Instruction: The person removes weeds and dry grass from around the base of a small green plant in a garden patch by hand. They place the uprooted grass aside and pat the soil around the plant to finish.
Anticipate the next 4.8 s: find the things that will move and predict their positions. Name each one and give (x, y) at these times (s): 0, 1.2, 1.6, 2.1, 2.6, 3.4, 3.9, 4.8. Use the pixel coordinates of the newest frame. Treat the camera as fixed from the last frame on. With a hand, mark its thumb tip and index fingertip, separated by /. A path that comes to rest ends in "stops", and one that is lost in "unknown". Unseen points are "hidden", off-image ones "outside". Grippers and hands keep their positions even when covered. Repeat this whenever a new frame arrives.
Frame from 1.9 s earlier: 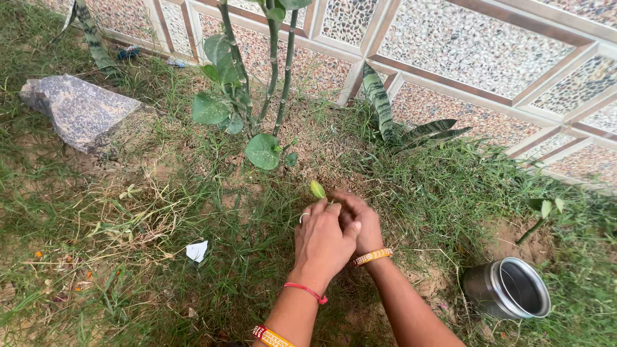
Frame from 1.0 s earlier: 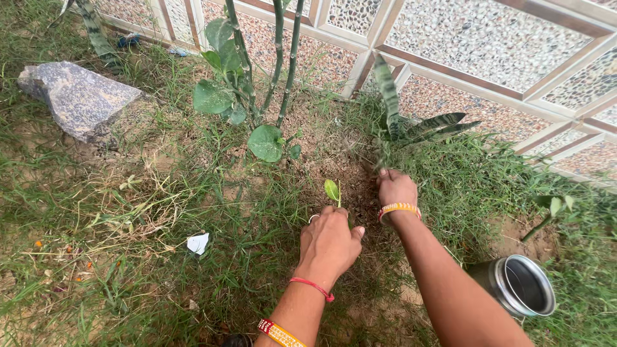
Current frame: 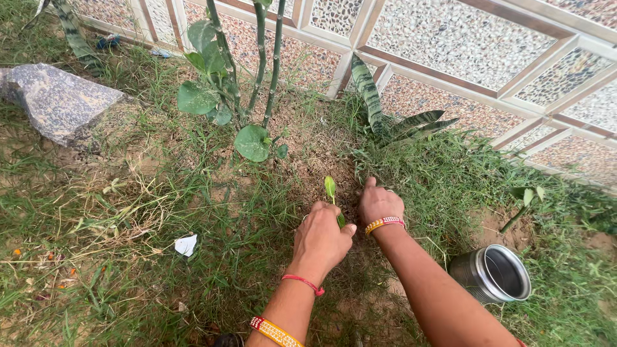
clump of green weeds and grass: hidden hidden hidden hidden (353, 188) (381, 149) (377, 177) (372, 230)
left hand: (352, 228)/(336, 213) (352, 225)/(338, 210) (352, 223)/(337, 210) (352, 224)/(339, 212) (349, 214)/(336, 198) (362, 207)/(364, 183) (360, 211)/(370, 193) (368, 208)/(367, 182)
right hand: (367, 191)/(373, 189) (361, 169)/(359, 160) (368, 169)/(368, 170) (366, 168)/(377, 172) (354, 201)/(364, 205) (379, 150)/(394, 145) (373, 161)/(377, 159) (385, 239)/(380, 220)

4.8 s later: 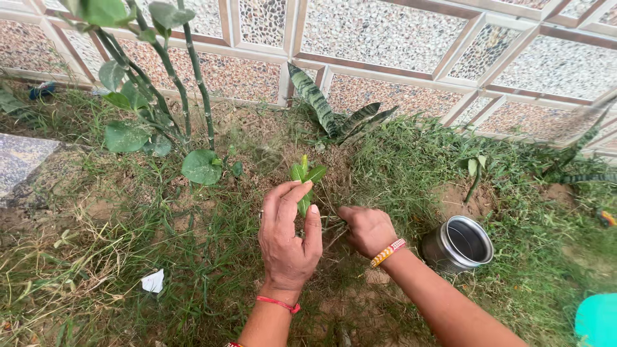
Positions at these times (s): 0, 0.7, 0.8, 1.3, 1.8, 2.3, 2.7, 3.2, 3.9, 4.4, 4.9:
clump of green weeds and grass: (335, 226) (358, 215) (360, 215) (332, 230) (338, 232) (353, 236) (336, 228) (275, 215) (74, 232) hidden hidden
left hand: (312, 207)/(306, 183) (312, 216)/(324, 223) (316, 221)/(327, 226) (291, 216)/(305, 211) (309, 231)/(323, 229) (338, 223)/(334, 217) (351, 244)/(328, 210) (283, 225)/(280, 211) (28, 207)/outside (258, 199)/(210, 171) (320, 209)/(304, 168)
right hand: (350, 232)/(342, 214) (356, 221)/(351, 213) (357, 211)/(354, 211) (320, 231)/(315, 232) (330, 234)/(324, 240) (350, 229)/(345, 237) (358, 222)/(343, 228) (365, 209)/(347, 207) (346, 217)/(330, 221) (358, 207)/(347, 208) (352, 183)/(345, 177)

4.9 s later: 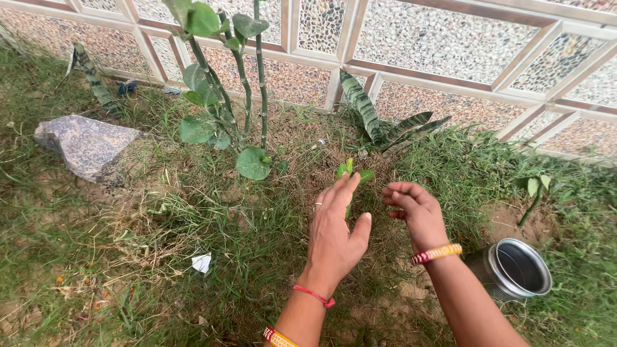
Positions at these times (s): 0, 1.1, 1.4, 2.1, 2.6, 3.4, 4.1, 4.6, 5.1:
tuft of dry brown grass: hidden hidden (333, 152) (367, 189) (395, 221) (347, 242) (352, 235) (339, 235) (337, 237)
left hand: (365, 218)/(353, 175) (341, 206)/(335, 180) (341, 207)/(334, 181) (341, 213)/(328, 182) (355, 227)/(349, 238) (351, 253)/(349, 252) (338, 233)/(341, 224) (333, 222)/(332, 220) (323, 216)/(334, 211)
right hand: (398, 195)/(391, 188) (324, 165)/(313, 150) (334, 142)/(331, 138) (362, 171)/(359, 175) (417, 218)/(413, 217) (364, 266)/(358, 257) (364, 245)/(365, 242) (358, 241)/(363, 221) (344, 260)/(355, 220)

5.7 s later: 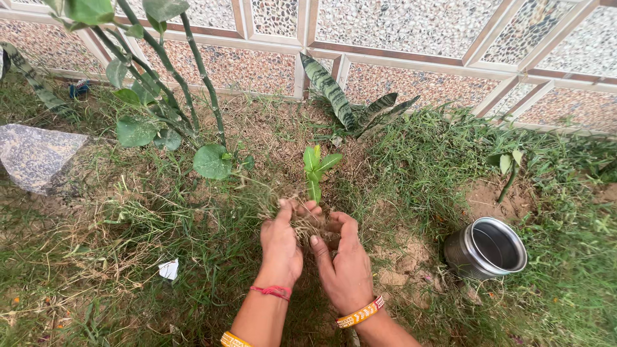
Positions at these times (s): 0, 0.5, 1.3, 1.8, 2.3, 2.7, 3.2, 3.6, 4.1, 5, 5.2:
tuft of dry brown grass: (304, 221) (298, 222) (314, 232) (331, 232) (202, 212) (116, 245) hidden hidden hidden hidden hidden
left hand: (284, 200)/(297, 204) (278, 198)/(285, 203) (310, 210)/(318, 209) (304, 184)/(275, 190) (239, 173)/(161, 143) (162, 174)/(101, 159) (191, 173)/(129, 150) (224, 178)/(169, 150) (308, 206)/(268, 171) (315, 228)/(285, 201) (303, 233)/(267, 211)
right hand: (316, 239)/(333, 218) (308, 242)/(317, 203) (319, 250)/(316, 222) (330, 244)/(325, 222) (210, 223)/(214, 207) (129, 258)/(119, 229) (135, 273)/(142, 219) (285, 262)/(295, 222) (326, 243)/(331, 207) (333, 229)/(338, 204) (332, 230)/(337, 206)

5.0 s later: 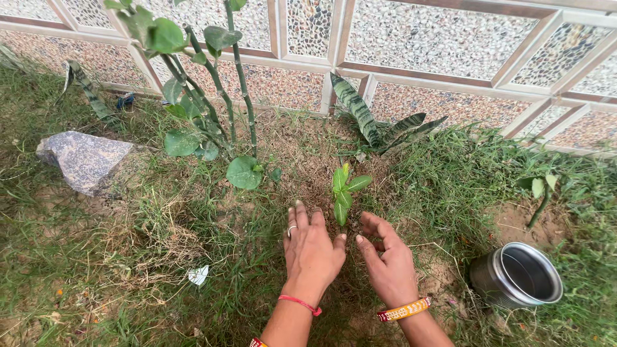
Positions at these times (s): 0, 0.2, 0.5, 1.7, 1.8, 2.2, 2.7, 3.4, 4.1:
left hand: (342, 236)/(314, 208) (330, 240)/(296, 217) (329, 244)/(288, 216) (254, 225)/(259, 217) (252, 213)/(257, 204) (236, 207)/(245, 201) (237, 212)/(241, 203) (274, 227)/(283, 222) (256, 229)/(274, 234)
right hand: (360, 239)/(365, 214) (359, 239)/(364, 216) (358, 239)/(362, 218) (319, 248)/(322, 221) (306, 228)/(312, 205) (288, 184)/(306, 156) (287, 208)/(289, 209) (274, 253)/(276, 245) (277, 246)/(273, 223)

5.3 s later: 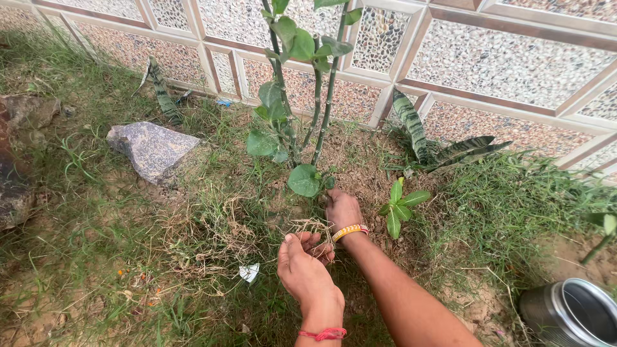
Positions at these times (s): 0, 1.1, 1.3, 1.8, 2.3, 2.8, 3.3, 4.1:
small bunch of dry and green grass strands: (312, 238) (321, 254) (314, 247) (308, 245) stops
left hand: (288, 236)/(305, 235) (315, 238)/(318, 241) (301, 243)/(308, 238) (290, 244)/(302, 239) (286, 245)/(300, 238) (281, 243)/(293, 236) stops
right hand: (324, 198)/(326, 197) (336, 265)/(326, 245) (360, 235)/(351, 207) (318, 224)/(305, 209) (312, 229)/(315, 225) (341, 229)/(333, 208) (336, 251)/(328, 206) (325, 220)/(321, 222)

